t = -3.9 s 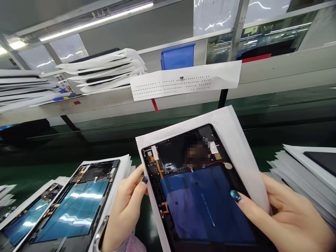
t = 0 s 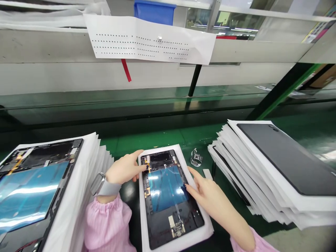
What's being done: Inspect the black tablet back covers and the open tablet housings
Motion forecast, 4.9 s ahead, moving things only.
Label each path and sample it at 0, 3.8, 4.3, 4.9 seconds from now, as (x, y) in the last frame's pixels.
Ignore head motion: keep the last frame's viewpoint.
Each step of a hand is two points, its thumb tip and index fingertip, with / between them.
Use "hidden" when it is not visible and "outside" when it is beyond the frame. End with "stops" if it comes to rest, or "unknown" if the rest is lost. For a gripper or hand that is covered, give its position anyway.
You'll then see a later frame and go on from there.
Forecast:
black tablet housing with white sheet: (286, 155) (156, 149) (157, 137) (156, 148)
left hand: (144, 167)/(144, 153) (86, 129)/(124, 126) (108, 129)/(130, 125) (130, 142)/(131, 136)
right hand: (187, 184)/(185, 168) (224, 152)/(225, 159) (194, 135)/(193, 139) (176, 135)/(173, 143)

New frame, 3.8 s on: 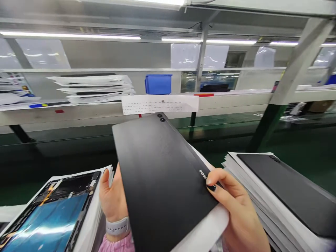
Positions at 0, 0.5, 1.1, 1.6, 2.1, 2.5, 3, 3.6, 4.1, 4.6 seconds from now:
black tablet housing with white sheet: (163, 181) (163, 169) (163, 181) (164, 173) (161, 176) (156, 179) (158, 180) (161, 183) (159, 167) (164, 175)
left hand: (115, 163)/(138, 160) (127, 162)/(143, 159) (142, 174)/(143, 168) (133, 169)/(144, 164) (132, 167)/(144, 163) (133, 172)/(143, 170) (134, 168)/(144, 164) (148, 174)/(151, 164) (153, 173)/(151, 170) (157, 176)/(155, 179)
right hand: (208, 181)/(212, 187) (191, 168)/(192, 171) (179, 168)/(177, 175) (182, 163)/(175, 162) (177, 166)/(171, 167) (185, 160)/(190, 179) (171, 169)/(168, 167) (167, 175)/(162, 172) (178, 166)/(176, 159) (179, 164)/(182, 166)

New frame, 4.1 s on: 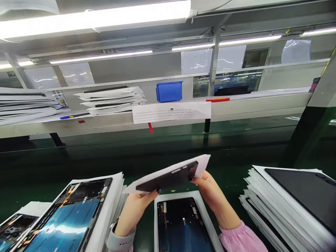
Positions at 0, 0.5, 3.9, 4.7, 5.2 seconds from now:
black tablet housing with white sheet: (168, 178) (174, 188) (173, 221) (169, 216) (153, 187)
left hand: (161, 186)/(159, 182) (165, 190)/(163, 192) (146, 224)/(142, 187) (153, 206)/(152, 182) (133, 176)/(137, 172)
right hand: (189, 179)/(187, 171) (190, 177)/(194, 180) (219, 212)/(208, 226) (205, 178)/(197, 185) (185, 181)/(190, 187)

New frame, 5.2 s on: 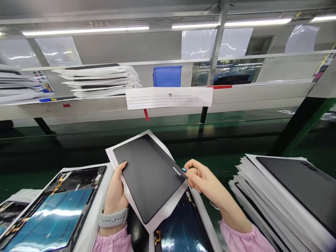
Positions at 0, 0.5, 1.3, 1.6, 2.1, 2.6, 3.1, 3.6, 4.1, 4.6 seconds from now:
black tablet housing with white sheet: (149, 174) (153, 168) (149, 178) (147, 178) (149, 178) (156, 181) (156, 180) (158, 181) (169, 191) (177, 192)
left hand: (128, 164)/(132, 160) (129, 165)/(140, 157) (132, 167)/(141, 161) (126, 168)/(130, 164) (128, 167)/(133, 164) (130, 170)/(130, 169) (131, 164)/(145, 156) (131, 163)/(147, 158) (144, 167)/(153, 168) (148, 191)/(149, 185)
right hand: (181, 169)/(186, 174) (178, 168)/(176, 158) (169, 206)/(150, 199) (165, 207)/(166, 207) (166, 220)/(159, 213) (176, 170)/(175, 181) (178, 167)/(184, 181) (182, 169)/(183, 166) (186, 169)/(180, 166) (191, 167)/(185, 162)

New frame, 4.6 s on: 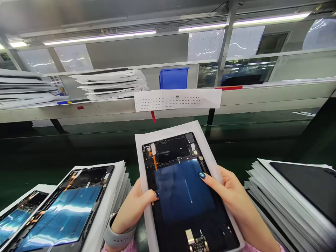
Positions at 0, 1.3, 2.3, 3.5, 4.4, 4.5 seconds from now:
black tablet housing with white sheet: (185, 196) (183, 194) (182, 203) stops
left hand: (155, 193)/(156, 187) (157, 201)/(163, 185) (143, 172)/(154, 174) (144, 177)/(145, 183) (145, 181)/(146, 179) (145, 180)/(144, 178)
right hand: (199, 171)/(193, 165) (199, 172)/(191, 166) (202, 181)/(195, 173) (205, 184)/(198, 173) stops

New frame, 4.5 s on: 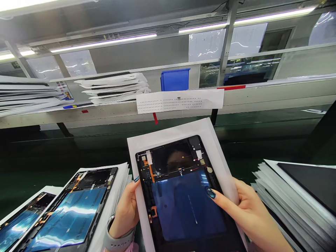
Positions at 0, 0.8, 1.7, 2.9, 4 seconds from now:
black tablet housing with white sheet: (186, 208) (183, 206) outside (190, 248) hidden
left hand: (147, 182)/(146, 180) (144, 178)/(150, 177) (162, 209)/(175, 197) (165, 194)/(169, 184) unknown
right hand: (209, 187)/(201, 174) (202, 182)/(193, 172) (210, 230)/(208, 222) (235, 212)/(225, 202) outside

